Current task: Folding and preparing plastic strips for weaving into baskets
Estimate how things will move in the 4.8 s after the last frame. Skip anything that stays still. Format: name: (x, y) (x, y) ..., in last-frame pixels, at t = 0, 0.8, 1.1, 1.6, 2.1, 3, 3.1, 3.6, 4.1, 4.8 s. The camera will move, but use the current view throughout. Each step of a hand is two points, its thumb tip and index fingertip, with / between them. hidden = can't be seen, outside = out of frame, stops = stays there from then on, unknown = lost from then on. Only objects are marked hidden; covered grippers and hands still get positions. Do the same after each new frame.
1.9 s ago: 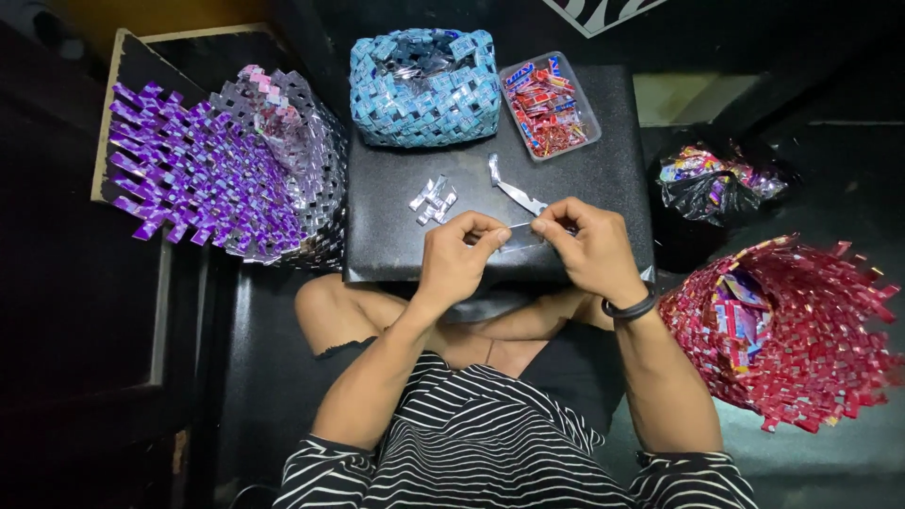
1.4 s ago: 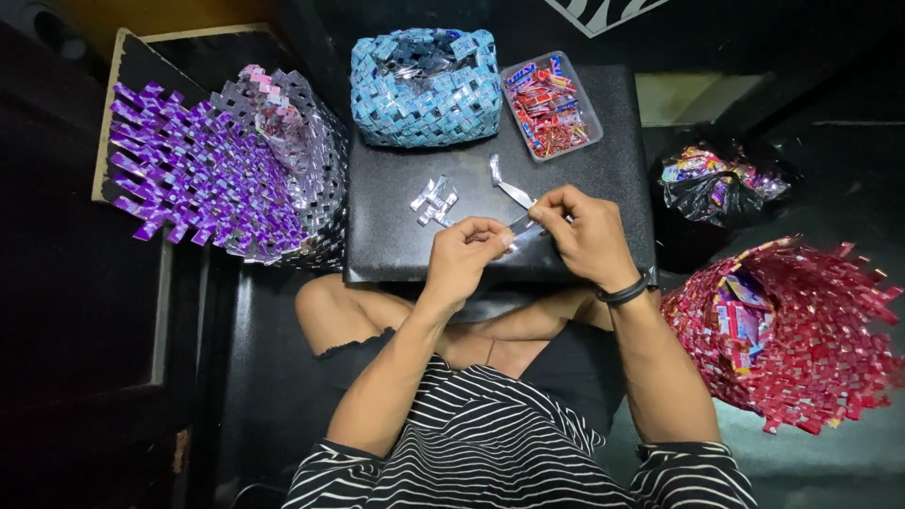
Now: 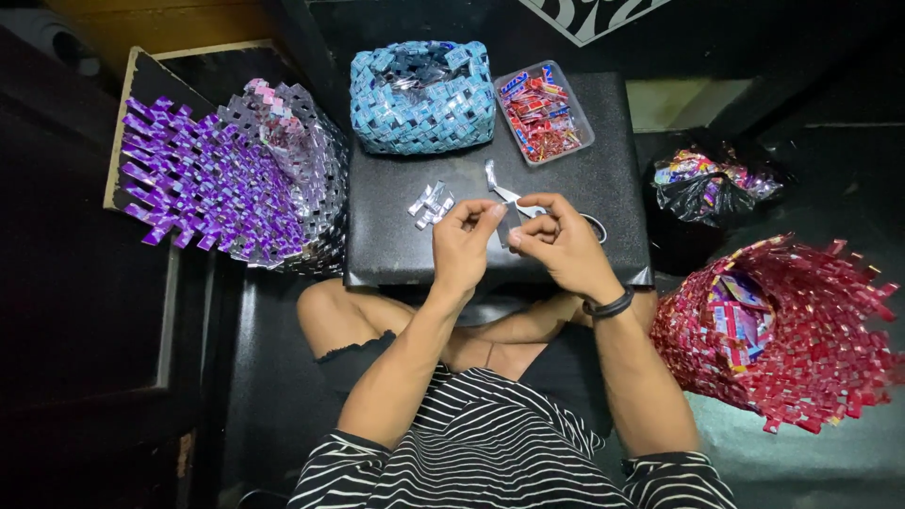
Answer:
silver plastic wrapper piece: (508, 223) (511, 212) (510, 211) (512, 209) (512, 211) (508, 223) (507, 222) (511, 207) (513, 211) (499, 194)
black-handled scissors: (546, 215) (546, 215) (546, 215) (546, 215) (546, 215) (546, 215) (546, 215) (546, 215) (546, 215) (569, 224)
left hand: (501, 209)/(499, 209) (517, 219)/(507, 212) (513, 218)/(507, 216) (520, 226)/(509, 213) (521, 228)/(511, 215) (507, 210)/(496, 200) (504, 210)/(493, 200) (515, 216)/(500, 196) (523, 231)/(508, 209) (510, 215)/(490, 196)
right hand: (516, 243)/(523, 201) (523, 227)/(533, 201) (527, 224)/(537, 203) (532, 224)/(544, 207) (533, 226)/(544, 210) (523, 242)/(536, 229) (524, 241)/(537, 230) (530, 230)/(546, 219) (531, 231)/(545, 220) (581, 252)/(592, 225)

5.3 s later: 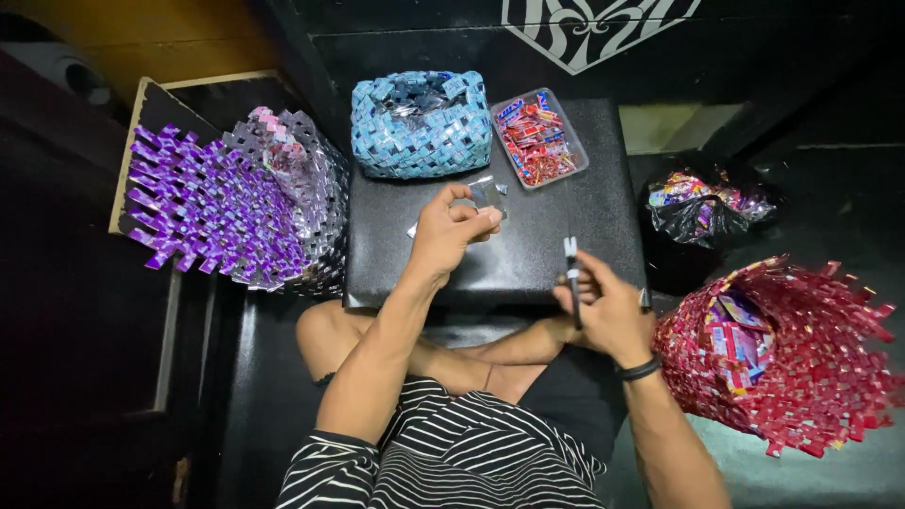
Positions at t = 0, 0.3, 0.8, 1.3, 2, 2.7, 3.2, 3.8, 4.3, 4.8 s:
silver plastic wrapper piece: (486, 197) (492, 201) (498, 212) (502, 211) (503, 213) (515, 222) (519, 220) (532, 183) (543, 150) (533, 156)
black-handled scissors: (573, 280) (538, 293) (523, 285) (525, 285) (526, 288) (532, 285) (534, 283) (546, 239) (556, 200) (558, 195)
left hand: (496, 218)/(478, 198) (500, 223)/(483, 201) (506, 229)/(488, 209) (511, 234)/(490, 218) (510, 236)/(490, 221) (520, 245)/(501, 229) (525, 244)/(506, 228) (537, 206)/(520, 190) (550, 169)/(531, 160) (540, 172)/(525, 162)
right hand: (552, 295)/(572, 254) (515, 317)/(535, 272) (504, 312)/(519, 272) (510, 308)/(524, 279) (511, 309)/(525, 284) (512, 305)/(529, 282) (516, 301)/(532, 280) (528, 253)/(543, 237) (537, 212)/(554, 204) (540, 216)/(560, 205)

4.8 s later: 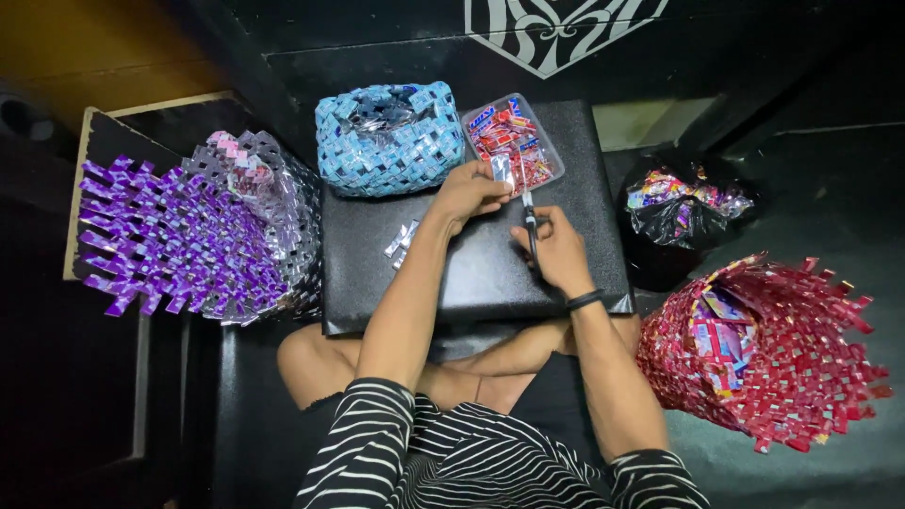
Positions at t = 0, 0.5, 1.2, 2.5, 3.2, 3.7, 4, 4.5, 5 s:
silver plastic wrapper piece: (502, 173) (487, 204) (491, 240) (447, 251) (456, 244) (475, 253) (474, 254) (464, 246) (461, 234)
black-handled scissors: (529, 213) (528, 247) (513, 250) stops
left hand: (511, 189)/(494, 179) (497, 230)/(479, 205) (492, 255)/(482, 238) (442, 260)/(431, 252) (455, 255)/(451, 248) (472, 262)/(475, 256) (471, 260)/(473, 259) (458, 258)/(462, 253) (458, 246)/(459, 240)
right hand: (514, 233)/(533, 220) (543, 271)/(545, 251) (502, 247)/(503, 241) (452, 259)/(453, 257) (462, 254)/(462, 247) (480, 267)/(482, 263) (480, 266)/(484, 265) (474, 250)/(476, 252) (468, 239)/(469, 243)

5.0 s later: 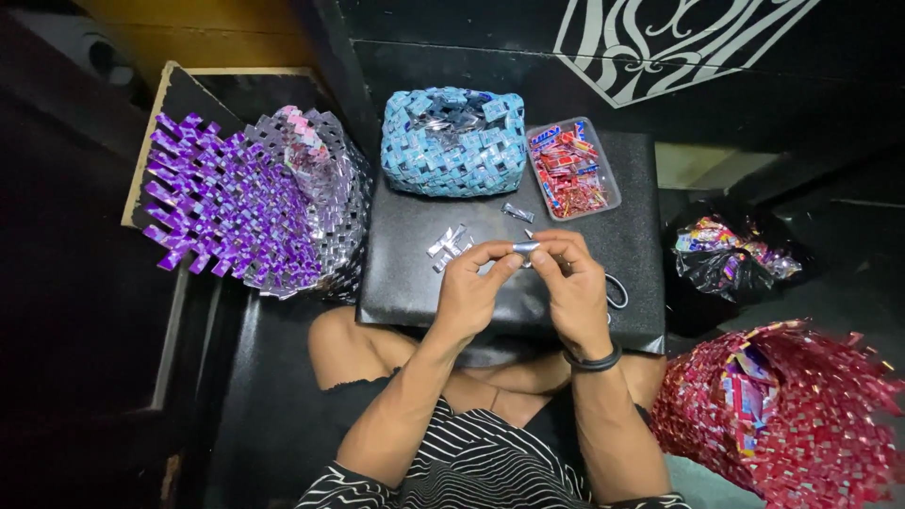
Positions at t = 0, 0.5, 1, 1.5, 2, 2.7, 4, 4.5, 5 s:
silver plastic wrapper piece: (525, 247) (531, 250) (535, 251) (526, 255) (546, 260) (551, 263) (549, 259) (564, 265) (553, 272)
left hand: (520, 259)/(520, 253) (535, 272)/(527, 253) (525, 262)/(527, 249) (527, 266)/(517, 254) (534, 282)/(535, 270) (546, 282)/(543, 269) (543, 272)/(537, 267) (544, 275)/(523, 252) (547, 281)/(535, 237)
right hand: (532, 254)/(530, 258) (540, 252)/(537, 260) (536, 258)/(539, 265) (534, 265)/(533, 258) (550, 269)/(552, 271) (559, 273)/(556, 275) (552, 271)/(549, 271) (582, 267)/(568, 274) (578, 272)/(564, 280)

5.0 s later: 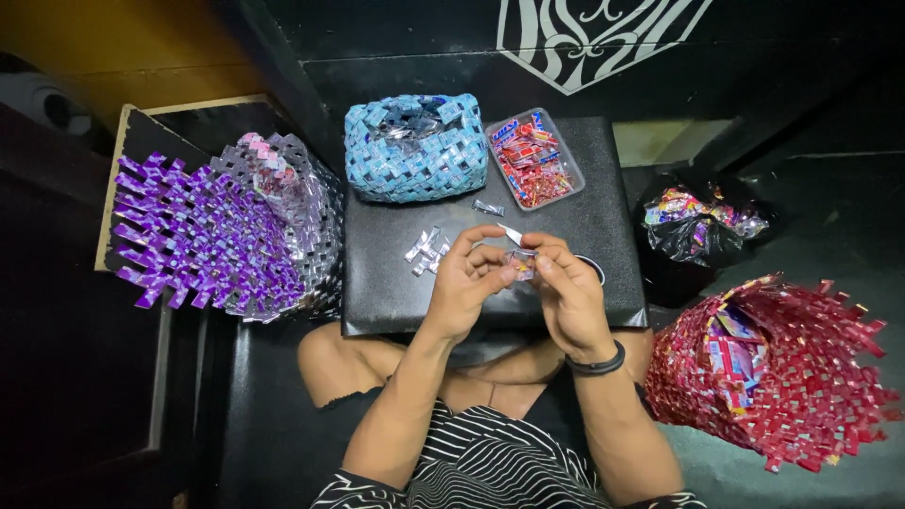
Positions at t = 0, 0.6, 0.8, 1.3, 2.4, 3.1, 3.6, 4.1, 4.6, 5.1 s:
silver plastic wrapper piece: (522, 263) (521, 276) (523, 254) (514, 253) (507, 252) (501, 252) (508, 255) stops
left hand: (517, 273)/(501, 231) (514, 271)/(506, 260) (512, 263)/(513, 243) (505, 250)/(505, 238) (508, 263)/(506, 246) (500, 263)/(495, 247) (511, 267)/(506, 249) (514, 264)/(510, 248) stops
right hand: (545, 259)/(534, 269) (534, 282)/(539, 290) (532, 268)/(538, 271) (525, 260)/(524, 245) (517, 259)/(518, 242) (510, 262)/(514, 242) (513, 262)/(518, 244) (518, 262)/(523, 246) (520, 261)/(521, 248) (516, 261)/(517, 252)

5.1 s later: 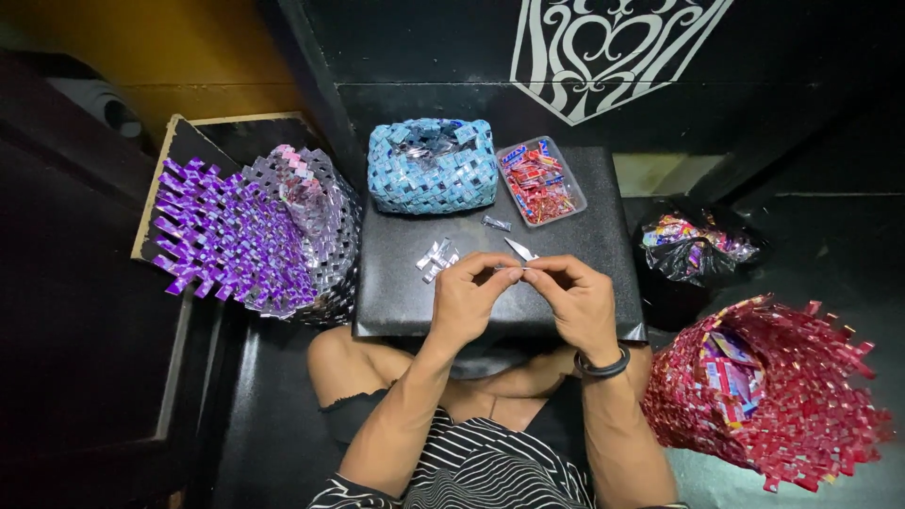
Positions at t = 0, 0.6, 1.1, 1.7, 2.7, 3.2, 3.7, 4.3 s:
silver plastic wrapper piece: (518, 269) (520, 266) (530, 267) (525, 274) (514, 285) (510, 288) (505, 285) (509, 291)
left hand: (520, 272)/(517, 262) (521, 273)/(517, 265) (522, 275)/(516, 265) (512, 281)/(510, 273) (510, 287)/(508, 278) (506, 287)/(507, 277) (493, 286)/(490, 288) (502, 286)/(511, 281)
right hand: (525, 275)/(526, 266) (541, 268)/(534, 263) (549, 270)/(543, 265) (540, 275)/(539, 271) (520, 286)/(519, 281) (514, 289)/(514, 295) (502, 299)/(501, 278) (519, 306)/(521, 293)

